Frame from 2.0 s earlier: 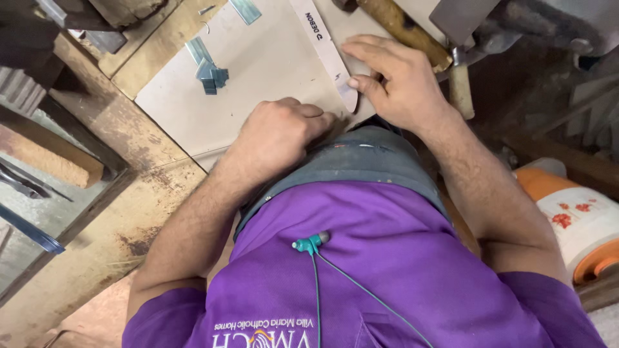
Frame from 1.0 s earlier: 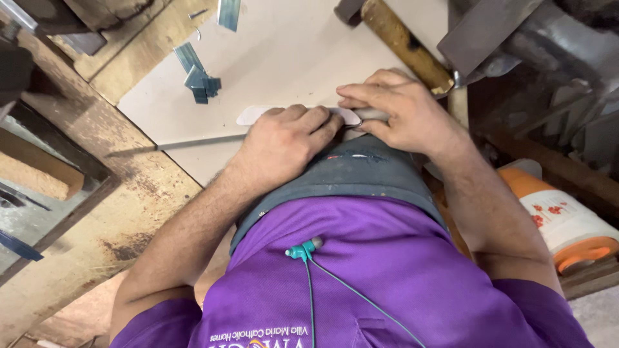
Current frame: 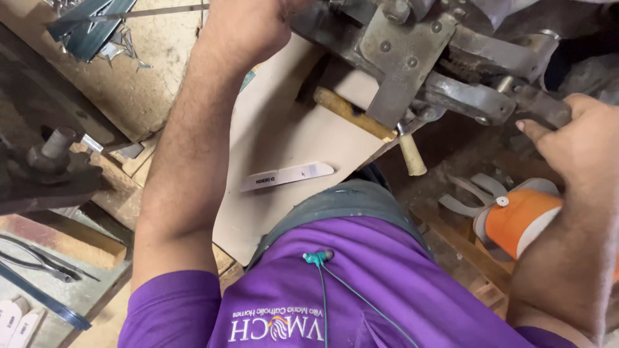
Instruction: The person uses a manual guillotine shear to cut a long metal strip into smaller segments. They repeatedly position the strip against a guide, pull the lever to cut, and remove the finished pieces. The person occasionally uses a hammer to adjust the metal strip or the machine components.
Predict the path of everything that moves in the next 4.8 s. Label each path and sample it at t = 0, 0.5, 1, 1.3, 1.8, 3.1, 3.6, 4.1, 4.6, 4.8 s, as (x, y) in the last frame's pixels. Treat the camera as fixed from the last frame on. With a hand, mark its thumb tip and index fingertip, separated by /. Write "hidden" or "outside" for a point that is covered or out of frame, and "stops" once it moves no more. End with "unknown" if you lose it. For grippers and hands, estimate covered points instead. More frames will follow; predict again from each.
long thin metal strip with a bent end: (211, 88) outside outside outside outside outside hidden hidden hidden hidden
long steel machine lever: (559, 114) (576, 131) (549, 125) (555, 126) (555, 125) (557, 135) (564, 135) (556, 146) (542, 149) (544, 149)
right hand: (524, 128)/(555, 116) (554, 142)/(572, 148) (519, 139)/(555, 127) (532, 136)/(560, 136) (552, 151)/(555, 139) (530, 144)/(558, 144) (544, 153)/(558, 152) (549, 158)/(560, 162) (532, 163)/(549, 162) (535, 161)/(550, 158)

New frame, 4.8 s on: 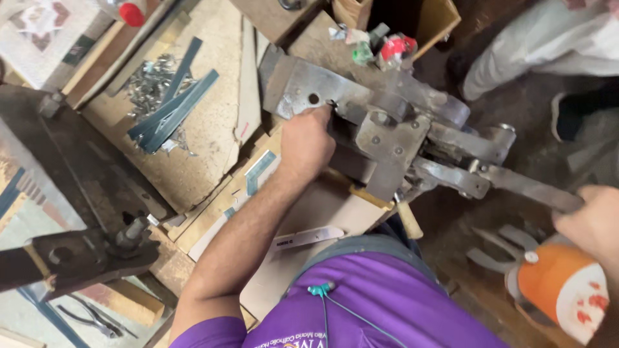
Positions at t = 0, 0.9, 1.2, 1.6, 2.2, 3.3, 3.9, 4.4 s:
white wooden template marked DERON: (307, 238) (307, 238) (307, 238) (307, 238) (307, 238) (294, 238) (296, 238) (287, 238)
long thin metal strip with a bent end: hidden hidden hidden hidden (248, 275) (249, 257) (247, 261) (268, 258)
hammer with wooden handle: (360, 191) (360, 191) (360, 191) (360, 191) (360, 191) (360, 191) (360, 191) (338, 176)
long steel machine lever: (553, 197) (557, 192) (551, 198) (549, 176) hidden hidden hidden (530, 182)
left hand: (320, 131)/(327, 114) (308, 124)/(324, 110) (308, 129)/(327, 115) (307, 136)/(327, 114) (315, 255)/(318, 249) (264, 254)/(262, 242) (284, 252)/(281, 235) (292, 258)/(284, 237)
right hand: (546, 209)/(562, 206) (542, 206)/(555, 197) (540, 199)/(551, 187) (540, 190)/(560, 180) (351, 245)/(329, 222) (334, 231)/(315, 223) (332, 236)/(317, 227) (342, 214)/(332, 186)

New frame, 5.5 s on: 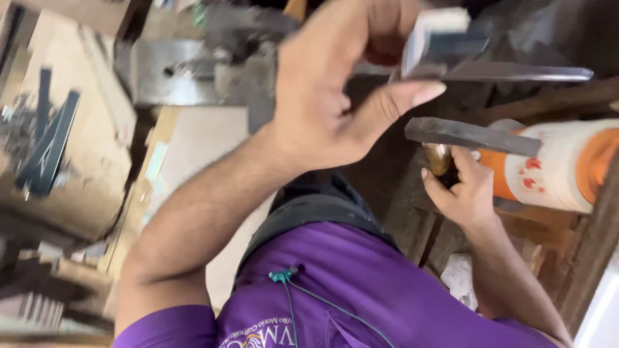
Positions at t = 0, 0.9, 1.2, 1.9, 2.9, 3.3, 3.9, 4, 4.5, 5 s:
white wooden template marked DERON: (430, 39) (424, 78) (430, 80) (429, 82) (60, 154) (195, 232) (252, 218) (255, 210) (274, 215) (278, 218)
long thin metal strip with a bent end: (450, 48) (432, 87) (437, 89) (435, 91) (100, 204) (189, 252) (237, 275) (238, 268) (242, 267) (233, 267)
hammer with wooden handle: (443, 155) (478, 166) (482, 175) (477, 150) (369, 151) (291, 177) (265, 156) (257, 147) (277, 146) (277, 146)
left hand: (423, 94)/(407, 41) (430, 87)/(426, 66) (432, 89)/(429, 67) (431, 91)/(429, 67) (169, 144)/(122, 99) (223, 235)/(212, 220) (250, 225)/(246, 219) (254, 218)/(248, 208) (252, 249)/(241, 234) (248, 251)/(240, 236)
right hand: (428, 171)/(441, 146) (468, 170)/(502, 141) (473, 178)/(488, 155) (481, 173)/(506, 132) (372, 173)/(381, 141) (309, 189)/(279, 170) (269, 170)/(252, 156) (267, 168)/(248, 162) (277, 197)/(257, 196) (281, 198)/(265, 196)

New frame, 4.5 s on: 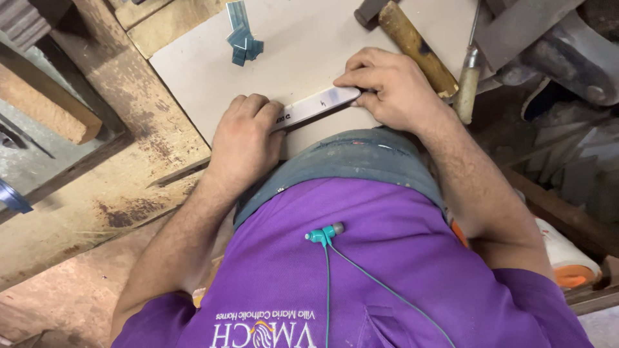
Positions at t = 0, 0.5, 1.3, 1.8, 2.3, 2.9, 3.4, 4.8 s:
white wooden template marked DERON: (308, 106) (310, 114) (314, 96) (302, 96) (290, 96) stops
long thin metal strip with a bent end: (251, 143) (242, 136) (251, 132) (296, 127) outside outside outside outside
long steel machine lever: outside outside outside outside (617, 119) outside outside (618, 143)
left hand: (277, 132)/(280, 106) (273, 132)/(279, 109) (316, 123)/(317, 100) (400, 114)/(417, 85) outside outside outside outside
right hand: (352, 102)/(336, 82) (357, 108)/(346, 91) (359, 106)/(358, 104) (527, 107)/(564, 100) (582, 125)/outside (600, 147)/(613, 146) (596, 134)/(617, 131) (587, 146)/(607, 143)

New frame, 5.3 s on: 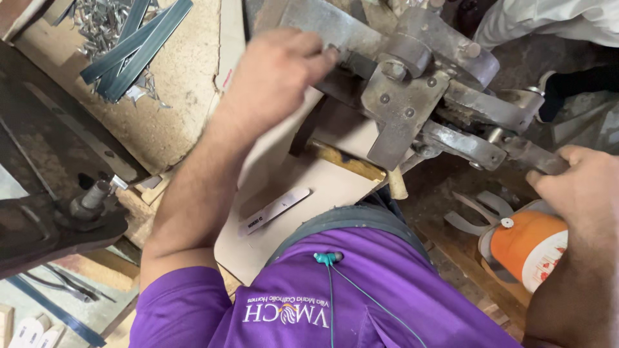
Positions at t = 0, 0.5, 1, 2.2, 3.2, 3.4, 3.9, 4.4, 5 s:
white wooden template marked DERON: (275, 211) (275, 211) (275, 211) (275, 211) (285, 209) (287, 211) (293, 210) (296, 210) (299, 209)
long thin metal strip with a bent end: hidden hidden hidden hidden (259, 256) (254, 253) (252, 249) (254, 249) (265, 245)
long steel machine lever: (556, 164) (570, 169) (565, 167) (561, 147) (500, 178) (500, 178) hidden hidden hidden
left hand: (315, 73)/(331, 59) (295, 48)/(306, 44) (301, 35)/(309, 33) (320, 75)/(334, 72) (298, 223)/(298, 220) (275, 237)/(267, 232) (261, 240)/(254, 232) (263, 240)/(256, 233) (252, 250)/(252, 240)
right hand: (532, 174)/(551, 162) (548, 178)/(558, 179) (542, 174)/(554, 173) (537, 160)/(558, 148) (316, 215)/(291, 201) (316, 211)/(293, 201) (323, 206)/(305, 201) (328, 201)/(310, 198) (323, 201)/(306, 198)

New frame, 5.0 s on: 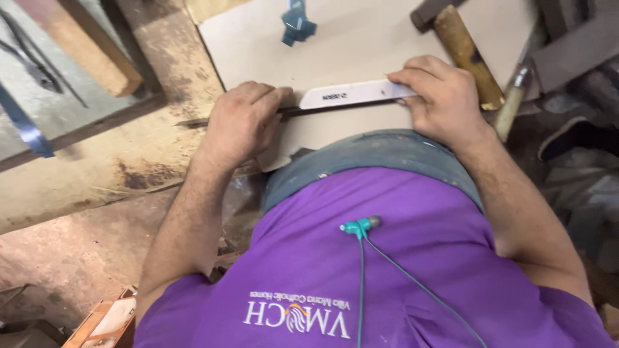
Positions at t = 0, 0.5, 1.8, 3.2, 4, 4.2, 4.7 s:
long thin metal strip with a bent end: (300, 111) (301, 108) outside outside outside outside outside
left hand: (276, 110)/(286, 95) (277, 114)/(296, 105) outside outside outside outside outside
right hand: (404, 95)/(393, 77) (403, 91)/(393, 73) outside (613, 198)/outside (606, 193)/outside (610, 186)/outside (607, 189)/outside

